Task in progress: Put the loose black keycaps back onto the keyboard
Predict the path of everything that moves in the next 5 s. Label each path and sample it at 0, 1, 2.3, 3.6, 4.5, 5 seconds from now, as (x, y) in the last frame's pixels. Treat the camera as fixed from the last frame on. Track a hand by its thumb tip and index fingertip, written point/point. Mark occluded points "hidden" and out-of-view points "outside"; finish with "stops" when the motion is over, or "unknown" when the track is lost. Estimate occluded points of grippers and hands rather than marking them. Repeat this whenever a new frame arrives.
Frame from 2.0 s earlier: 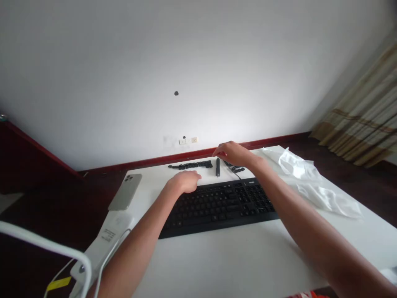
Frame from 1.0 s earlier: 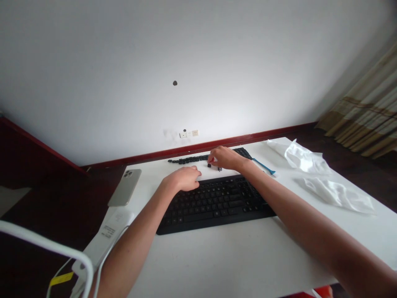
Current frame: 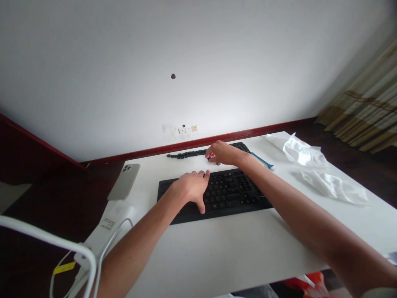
black keycap: (208, 159) (217, 184) (217, 180) hidden hidden hidden
black keycap: hidden (210, 155) (210, 155) (209, 164) (223, 179) (221, 182)
right hand: (212, 159)/(207, 159) (223, 188)/(220, 186) (222, 187)/(221, 183) (211, 165)/(208, 163) (230, 181)/(225, 181) (230, 188)/(225, 186)

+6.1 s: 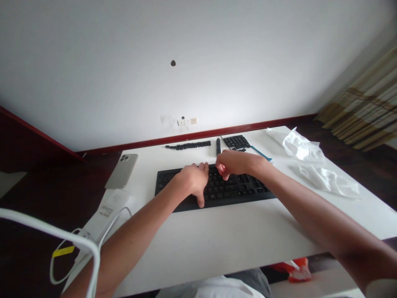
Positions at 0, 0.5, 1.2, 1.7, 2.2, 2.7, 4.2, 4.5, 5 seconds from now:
black keycap: hidden hidden hidden hidden hidden hidden (180, 150) (180, 151) (192, 161)
left hand: (203, 208)/(213, 164) (203, 208)/(213, 165) (213, 196)/(211, 164) (159, 158)/(168, 160) (157, 160)/(166, 163) (156, 159)/(161, 163) (158, 161)/(163, 164) stops
right hand: (227, 179)/(223, 178) (227, 175)/(224, 176) (229, 175)/(224, 175) (231, 173)/(225, 175) (219, 174)/(216, 173) (182, 147)/(176, 146) (185, 152)/(181, 152) (181, 151)/(176, 149) (192, 160)/(191, 161)

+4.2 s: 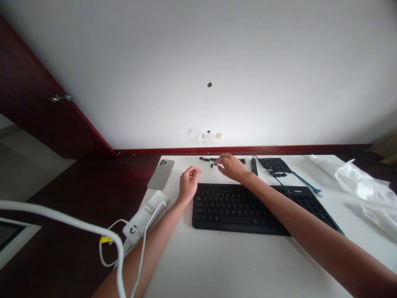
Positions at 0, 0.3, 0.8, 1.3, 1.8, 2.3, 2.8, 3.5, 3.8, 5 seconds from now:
black keycap: (216, 163) (216, 165) (228, 176) (228, 176) (223, 182) (213, 192) (213, 194) (211, 191) stops
right hand: (221, 166)/(216, 165) (217, 165)/(211, 162) (229, 175)/(226, 177) (229, 173)/(228, 172) (227, 184)/(221, 183) (217, 195)/(212, 194) (217, 192)/(218, 199) (214, 188)/(213, 193) stops

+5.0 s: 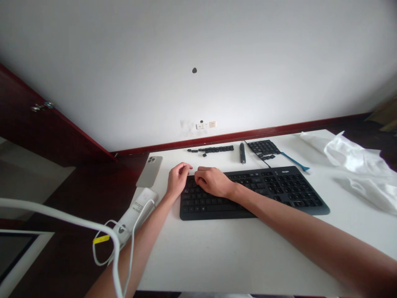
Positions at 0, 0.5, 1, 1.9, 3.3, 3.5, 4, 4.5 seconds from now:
black keycap: (205, 155) (205, 155) (205, 155) (205, 155) (207, 162) (211, 165) (211, 165) (206, 173)
right hand: (199, 179)/(198, 184) (199, 179)/(199, 185) (199, 179)/(198, 184) (199, 179)/(199, 184) (208, 162)/(205, 165) (211, 167)/(210, 169) (217, 166)/(204, 163) (211, 175)/(204, 173)

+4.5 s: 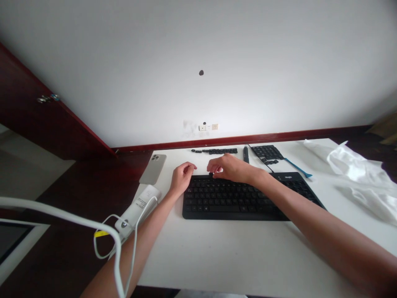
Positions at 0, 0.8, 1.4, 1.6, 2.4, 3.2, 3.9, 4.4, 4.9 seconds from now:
black keycap: (211, 174) (208, 183) (208, 185) (208, 185) (208, 185) (209, 182) (207, 177) (207, 181) (207, 183)
right hand: (215, 175)/(208, 173) (214, 184)/(208, 185) (216, 182)/(215, 189) (219, 182)/(215, 191) (217, 183)/(212, 188) (214, 187)/(213, 192) (212, 179)/(205, 176) (212, 181)/(206, 180) (213, 182)/(206, 184)

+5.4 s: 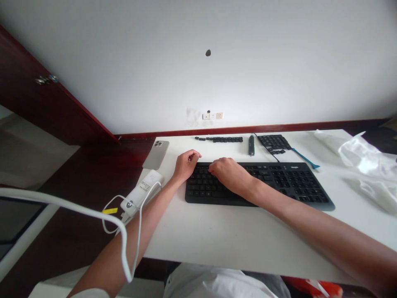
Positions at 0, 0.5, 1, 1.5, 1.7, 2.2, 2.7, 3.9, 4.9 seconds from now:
black keycap: hidden hidden (215, 139) (215, 140) (215, 143) (215, 150) (218, 162) (216, 172) (216, 169)
black keycap: hidden hidden (219, 139) (218, 140) (218, 144) (220, 149) stops
right hand: (218, 170)/(213, 175) (214, 177)/(213, 182) (226, 138)/(216, 134) (221, 141)/(215, 140) (222, 145)/(215, 144) (218, 150)/(211, 148) (221, 165)/(216, 163) (221, 171)/(216, 175) (220, 168)/(215, 169)

